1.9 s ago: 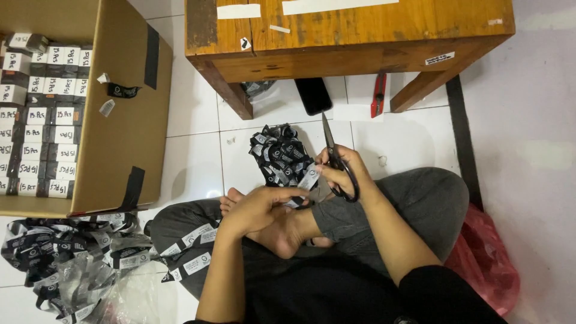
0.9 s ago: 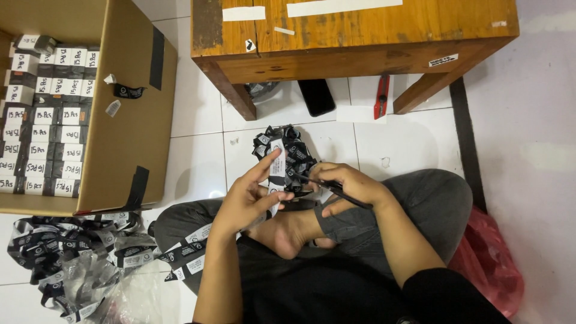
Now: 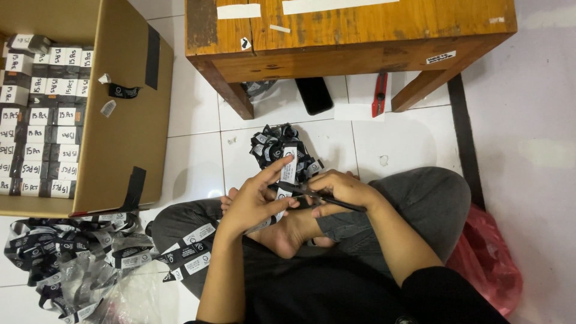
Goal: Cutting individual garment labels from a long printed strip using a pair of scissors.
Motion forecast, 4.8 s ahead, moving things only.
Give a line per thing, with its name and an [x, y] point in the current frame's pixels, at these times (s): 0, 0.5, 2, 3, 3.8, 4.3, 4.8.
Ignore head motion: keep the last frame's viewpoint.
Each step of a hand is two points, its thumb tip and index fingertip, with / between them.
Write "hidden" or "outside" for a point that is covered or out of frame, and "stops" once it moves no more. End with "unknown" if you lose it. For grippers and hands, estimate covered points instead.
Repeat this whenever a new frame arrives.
black-handled scissors: [324, 197] [322, 197] [342, 158] [331, 200] [330, 188] [314, 177] [341, 159]
long black-and-white printed label strip: [284, 187] [284, 188] [303, 207] [282, 199] [282, 202] [289, 204] [298, 201]
left hand: [287, 203]/[288, 158] [285, 204]/[286, 156] [297, 215]/[307, 175] [282, 207]/[290, 167] [285, 203]/[283, 153] [298, 200]/[274, 140] [298, 217]/[304, 164]
right hand: [310, 217]/[312, 206] [313, 214]/[316, 207] [323, 168]/[333, 162] [326, 229]/[320, 208] [318, 214]/[315, 197] [301, 195]/[305, 188] [320, 169]/[331, 163]

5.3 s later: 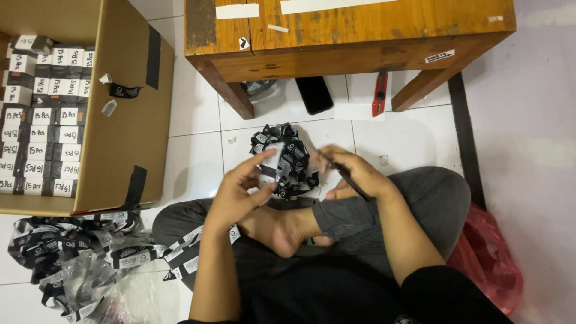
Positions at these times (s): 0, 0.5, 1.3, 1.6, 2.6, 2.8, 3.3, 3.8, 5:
black-handled scissors: [344, 174] [324, 196] [311, 179] [327, 171] [346, 158] [345, 167] [327, 196] [324, 195] [356, 158]
long black-and-white printed label strip: [267, 182] [284, 186] [285, 193] [284, 190] [304, 200] [280, 189] [280, 186] [286, 187] [296, 186]
left hand: [273, 190]/[272, 150] [290, 199]/[289, 162] [287, 201]/[280, 146] [288, 204]/[282, 153] [301, 217]/[313, 193] [284, 200]/[289, 162] [283, 198]/[283, 153] [288, 202]/[291, 159] [298, 200]/[292, 145]
right hand: [321, 195]/[320, 170] [305, 215]/[321, 209] [293, 191]/[302, 184] [305, 174]/[315, 170] [328, 165]/[337, 160] [331, 200]/[323, 163] [312, 222]/[304, 200] [307, 212]/[309, 206] [333, 156]/[347, 153]

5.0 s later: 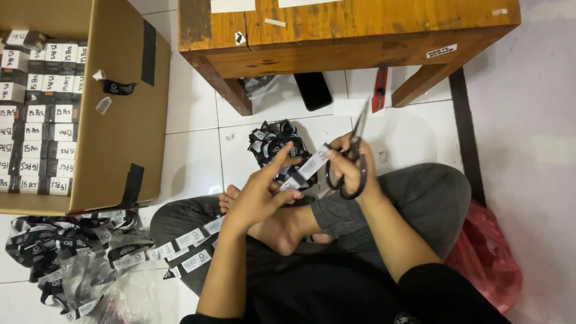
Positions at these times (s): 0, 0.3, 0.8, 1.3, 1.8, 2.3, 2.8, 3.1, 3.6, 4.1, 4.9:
black-handled scissors: [354, 153] [348, 153] [335, 171] [323, 194] [323, 187] [308, 178] [343, 155] [340, 162] [324, 193] [321, 194] [308, 178]
long black-and-white printed label strip: [293, 182] [303, 193] [269, 179] [279, 187] [281, 192] [285, 191] [299, 195] [280, 192] [276, 188] [283, 190] [288, 192]
left hand: [296, 197]/[288, 141] [302, 209]/[314, 180] [274, 187]/[278, 148] [283, 194]/[286, 153] [286, 195]/[281, 144] [288, 201]/[272, 139] [296, 212]/[312, 180] [283, 199]/[294, 162] [278, 196]/[280, 155] [285, 199]/[290, 160] [290, 201]/[278, 140]
right hand: [330, 151]/[345, 148] [327, 160]/[339, 154] [326, 201]/[323, 175] [312, 219]/[315, 201] [302, 199]/[315, 195] [292, 192]/[296, 183] [323, 163]/[332, 158] [326, 194]/[321, 162] [310, 221]/[323, 206] [305, 213]/[312, 206] [294, 196]/[300, 189]

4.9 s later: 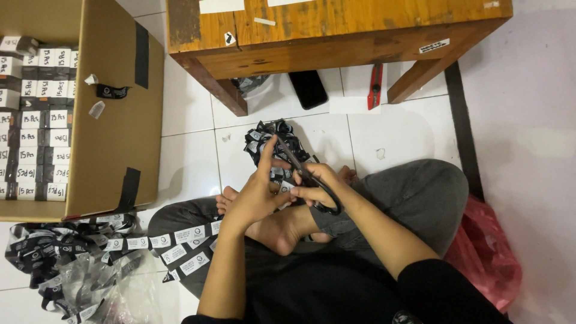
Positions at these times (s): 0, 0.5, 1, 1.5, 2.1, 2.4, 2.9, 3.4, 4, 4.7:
black-handled scissors: [305, 175] [340, 151] [335, 164] [310, 191] [310, 189] [309, 188] [308, 188] [306, 190] stops
long black-and-white printed label strip: [284, 189] [285, 184] [268, 177] [269, 177] [277, 182] [277, 182] [275, 184] [273, 188] stops
left hand: [287, 198]/[273, 137] [290, 202]/[288, 143] [276, 189]/[275, 150] [280, 185]/[276, 146] [289, 189]/[283, 149] [288, 191]/[283, 150] [285, 186]/[281, 152] [285, 182]/[280, 149] [280, 184]/[279, 149] [281, 185]/[279, 148]
right hand: [291, 193]/[298, 185] [321, 155]/[328, 151] [323, 198]/[321, 164] [294, 212]/[294, 197] [291, 206]/[301, 198] [290, 206]/[304, 199] [289, 204]/[304, 199] [300, 222]/[300, 201] [307, 225]/[296, 198] [293, 214]/[295, 200]

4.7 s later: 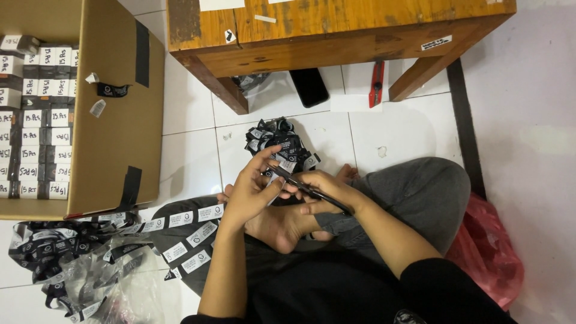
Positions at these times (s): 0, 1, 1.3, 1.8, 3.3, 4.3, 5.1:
black-handled scissors: [307, 190] [307, 189] [307, 189] [307, 189] [309, 190] [311, 188] [317, 169]
right hand: [294, 211]/[295, 197] [306, 223]/[296, 195] [301, 219]/[297, 198] [298, 215]/[300, 202] [297, 211]/[308, 204] [297, 203]/[313, 200] [300, 174]/[308, 168]

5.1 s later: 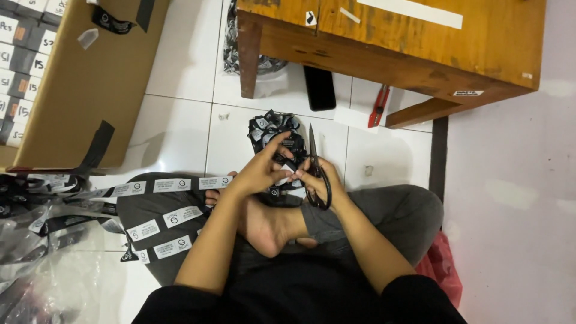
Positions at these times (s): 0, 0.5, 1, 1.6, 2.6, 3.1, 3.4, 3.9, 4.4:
black-handled scissors: [316, 171] [340, 163] [367, 155] [347, 159] [356, 162] [346, 160] [345, 161] [351, 159] [343, 195]
long black-and-white printed label strip: [281, 178] [284, 167] [231, 192] [226, 205] [296, 217] [291, 209] [295, 212] [287, 212] [277, 206]
left hand: [287, 175]/[287, 132] [275, 172]/[280, 146] [72, 263]/[79, 235] [154, 286]/[148, 283] [308, 200]/[311, 177] [295, 197]/[322, 182] [301, 197]/[324, 184] [297, 205]/[320, 173] [289, 197]/[308, 155]
right hand: [299, 172]/[306, 168] [324, 155]/[332, 154] [358, 147]/[365, 147] [335, 154]/[340, 152] [340, 169]/[347, 162] [331, 161]/[338, 159] [329, 164]/[336, 161] [331, 176]/[338, 159] [335, 215]/[317, 188]

